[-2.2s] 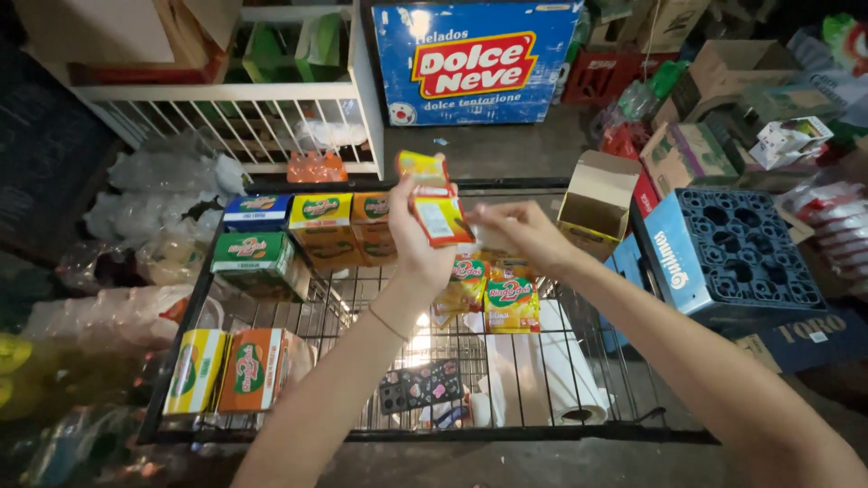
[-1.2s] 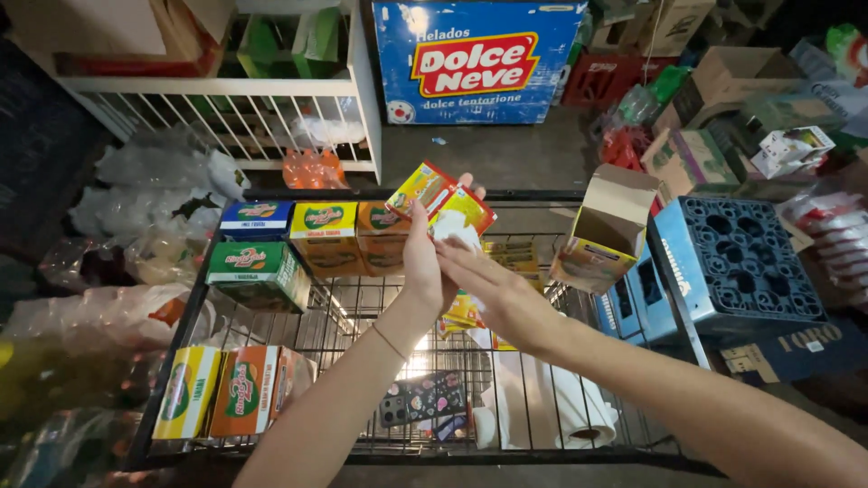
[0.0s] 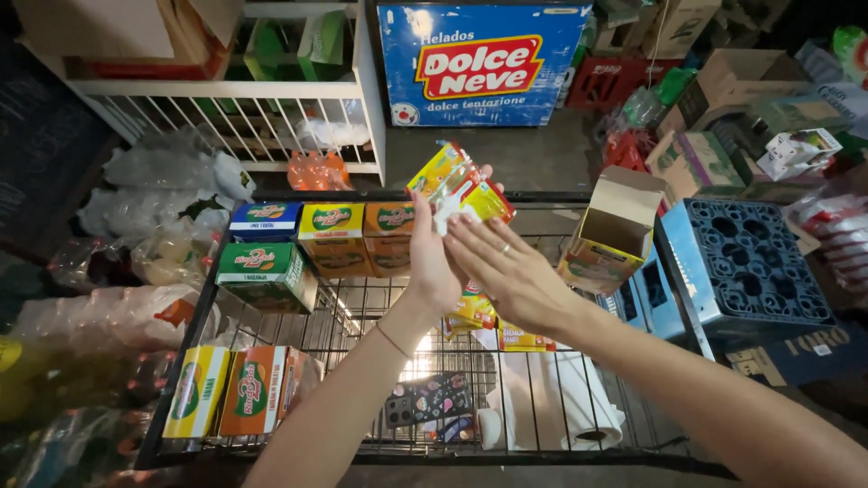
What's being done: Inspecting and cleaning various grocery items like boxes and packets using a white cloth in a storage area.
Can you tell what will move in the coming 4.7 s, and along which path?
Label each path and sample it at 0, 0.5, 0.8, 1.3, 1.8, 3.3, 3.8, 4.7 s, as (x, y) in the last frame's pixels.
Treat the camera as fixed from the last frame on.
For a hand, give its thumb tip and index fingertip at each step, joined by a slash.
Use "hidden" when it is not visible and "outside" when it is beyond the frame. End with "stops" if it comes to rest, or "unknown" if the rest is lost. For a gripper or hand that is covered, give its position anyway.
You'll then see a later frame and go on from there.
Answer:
white paper towel wipe: (453, 213) (478, 190) (461, 200) (464, 199) (485, 181) (508, 177) (462, 209) (490, 185)
yellow drink powder sachet: (460, 186) (450, 210) (461, 192) (462, 191) (478, 242) (461, 196) (446, 190) (467, 203)
left hand: (411, 193)/(473, 174) (432, 202)/(497, 186) (420, 202)/(487, 191) (429, 212)/(478, 203) (439, 200)/(497, 211) (458, 190)/(466, 193) (427, 201)/(452, 191) (449, 196)/(500, 187)
right hand: (491, 269)/(445, 240) (467, 280)/(467, 215) (459, 291)/(457, 227) (457, 294)/(450, 231) (482, 240)/(479, 193) (536, 209)/(514, 183) (484, 256)/(452, 236) (498, 240)/(475, 207)

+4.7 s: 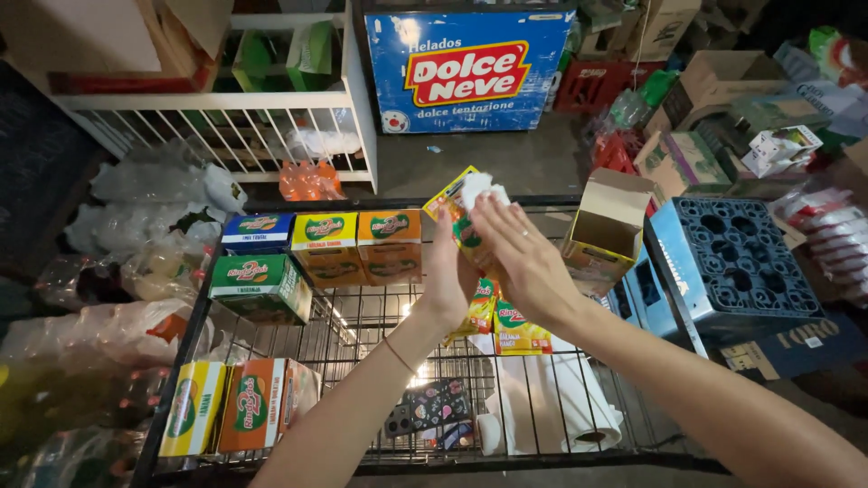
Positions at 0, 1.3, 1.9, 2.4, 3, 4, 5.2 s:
white paper towel wipe: (480, 191) (502, 179) (473, 216) (475, 207) (499, 235) (487, 226) (548, 182)
yellow drink powder sachet: (458, 210) (504, 236) (517, 231) (531, 222) (579, 228) hidden hidden
yellow drink powder sachet: (521, 324) (521, 324) (521, 324) (521, 324) (521, 324) (521, 324) (512, 257)
left hand: (440, 204)/(491, 193) (489, 222)/(494, 225) (513, 243)/(506, 255) (508, 230)/(506, 217) (496, 228)/(500, 212) (478, 231)/(487, 212) (500, 301)/(486, 254)
right hand: (490, 246)/(466, 214) (554, 209)/(519, 185) (522, 217)/(529, 209) (555, 216)/(558, 201) (593, 223)/(583, 221) (557, 249)/(580, 249) (550, 192)/(555, 178)

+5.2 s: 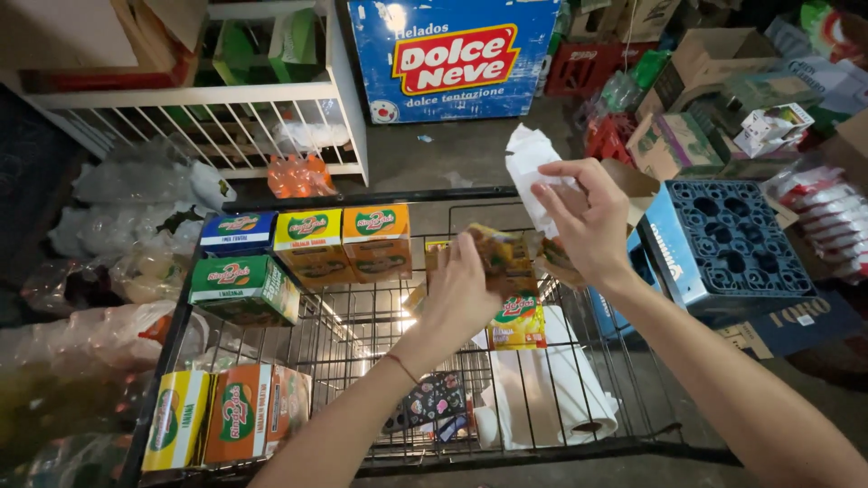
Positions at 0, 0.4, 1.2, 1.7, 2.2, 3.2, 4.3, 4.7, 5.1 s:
white paper towel wipe: (536, 172) (527, 182) (433, 227) (438, 211) (425, 230) (463, 179) (458, 197) (529, 214) (508, 200)
yellow drink powder sachet: (498, 253) (484, 232) (432, 192) (408, 190) (439, 192) (450, 211) (448, 212) (479, 208) (461, 218)
left hand: (491, 295)/(475, 248) (466, 215)/(482, 212) (408, 201)/(433, 191) (389, 197)/(408, 185) (398, 212)/(445, 195) (426, 198)/(485, 187) (417, 205)/(469, 185) (475, 211)/(445, 186) (476, 206)/(476, 210)
right hand: (538, 182)/(543, 167) (534, 191)/(535, 179) (462, 277)/(430, 259) (474, 245)/(448, 223) (449, 284)/(426, 242) (455, 293)/(464, 196) (465, 257)/(461, 210) (497, 214)/(491, 211) (493, 213)/(500, 218)

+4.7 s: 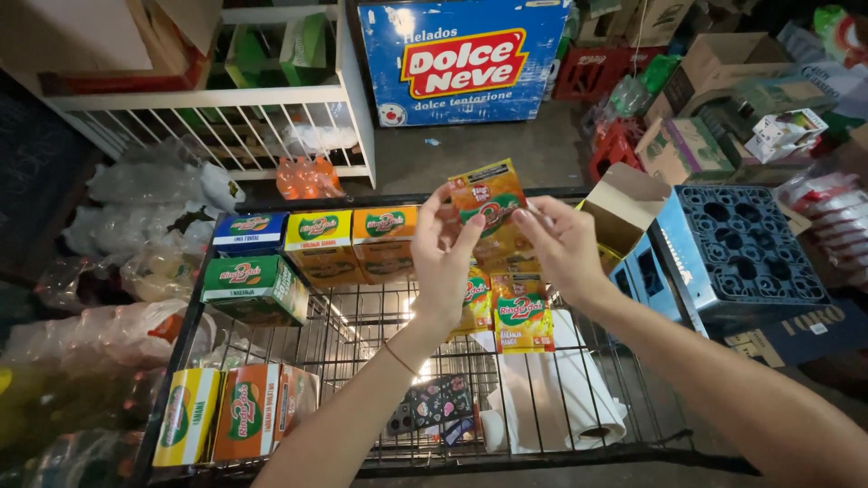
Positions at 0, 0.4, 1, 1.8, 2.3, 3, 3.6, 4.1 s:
white paper towel wipe: (540, 217) (518, 202) (434, 244) (444, 220) (448, 214) (436, 212) (518, 178) (476, 189)
yellow drink powder sachet: (491, 210) (472, 220) (428, 203) (443, 195) (469, 198) (503, 210) (495, 237) (494, 237)
left hand: (486, 213)/(455, 188) (487, 208)/(487, 212) (408, 204)/(442, 196) (418, 209)/(461, 200) (408, 209)/(480, 192) (418, 213)/(496, 199) (511, 231)/(503, 226) (501, 213)/(496, 220)
right hand: (508, 217)/(502, 213) (504, 215)/(511, 220) (468, 277)/(431, 257) (465, 265)/(443, 226) (448, 309)/(453, 223) (456, 327)/(450, 226) (536, 194)/(519, 175) (527, 194)/(502, 209)

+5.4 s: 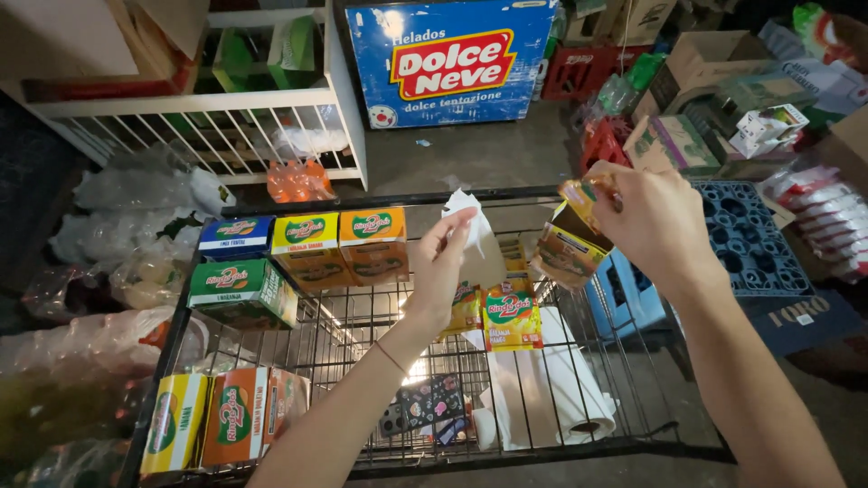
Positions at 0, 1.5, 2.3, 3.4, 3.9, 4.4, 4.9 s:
white paper towel wipe: (473, 233) (480, 218) (519, 184) (479, 209) (492, 196) (520, 168) (518, 184)
yellow drink powder sachet: (511, 313) (511, 313) (529, 314) (458, 243) (462, 247) (511, 237) (450, 221)
left hand: (470, 220)/(476, 207) (480, 225)/(485, 202) (528, 355)/(525, 290) (410, 227)/(473, 219) (408, 219)/(480, 213) (486, 236)/(494, 240) (439, 214)/(438, 206)
right hand: (599, 195)/(595, 183) (498, 249)/(518, 241) (531, 199)/(508, 183) (476, 252)/(481, 238) (499, 228)/(501, 231) (524, 199)/(519, 185) (530, 198)/(530, 164)

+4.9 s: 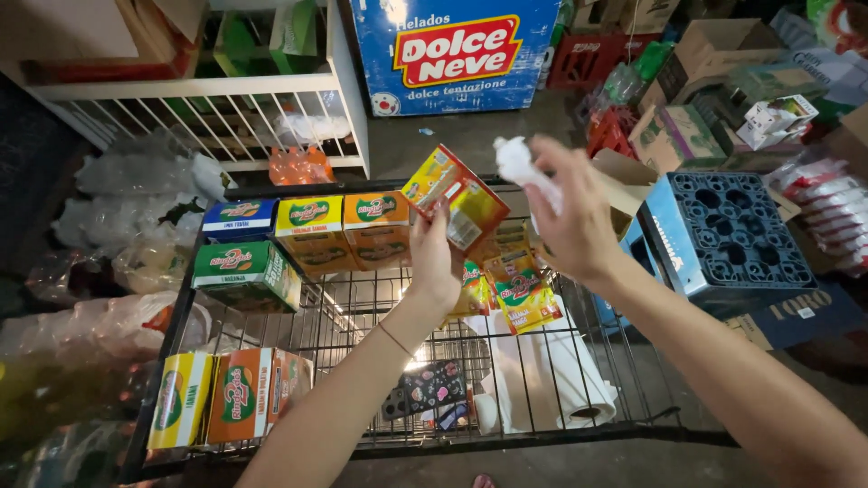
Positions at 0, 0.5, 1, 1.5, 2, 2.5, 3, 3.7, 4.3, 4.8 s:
white paper towel wipe: (523, 168) (440, 220) (461, 180) (452, 186) (442, 203) (447, 202) (433, 210) (440, 204) (485, 170) (517, 187)
yellow drink powder sachet: (456, 199) (436, 188) (435, 192) (443, 175) (449, 194) (475, 193) (492, 202) (466, 193) (480, 190) (457, 195)
left hand: (443, 199)/(441, 191) (417, 207)/(440, 198) (410, 195)/(444, 186) (406, 190)/(459, 168) (417, 194)/(449, 185) (421, 197)/(465, 193) (407, 204)/(487, 196) (396, 199)/(463, 184) (476, 200)/(442, 173) (452, 195)/(453, 210)
right hand: (535, 183)/(535, 147) (471, 249)/(441, 236) (495, 223)/(464, 194) (471, 242)/(455, 195) (490, 228)/(459, 195) (479, 244)/(443, 219) (477, 245)/(442, 225) (455, 257)/(443, 216) (521, 191)/(506, 172) (526, 183)/(530, 170)

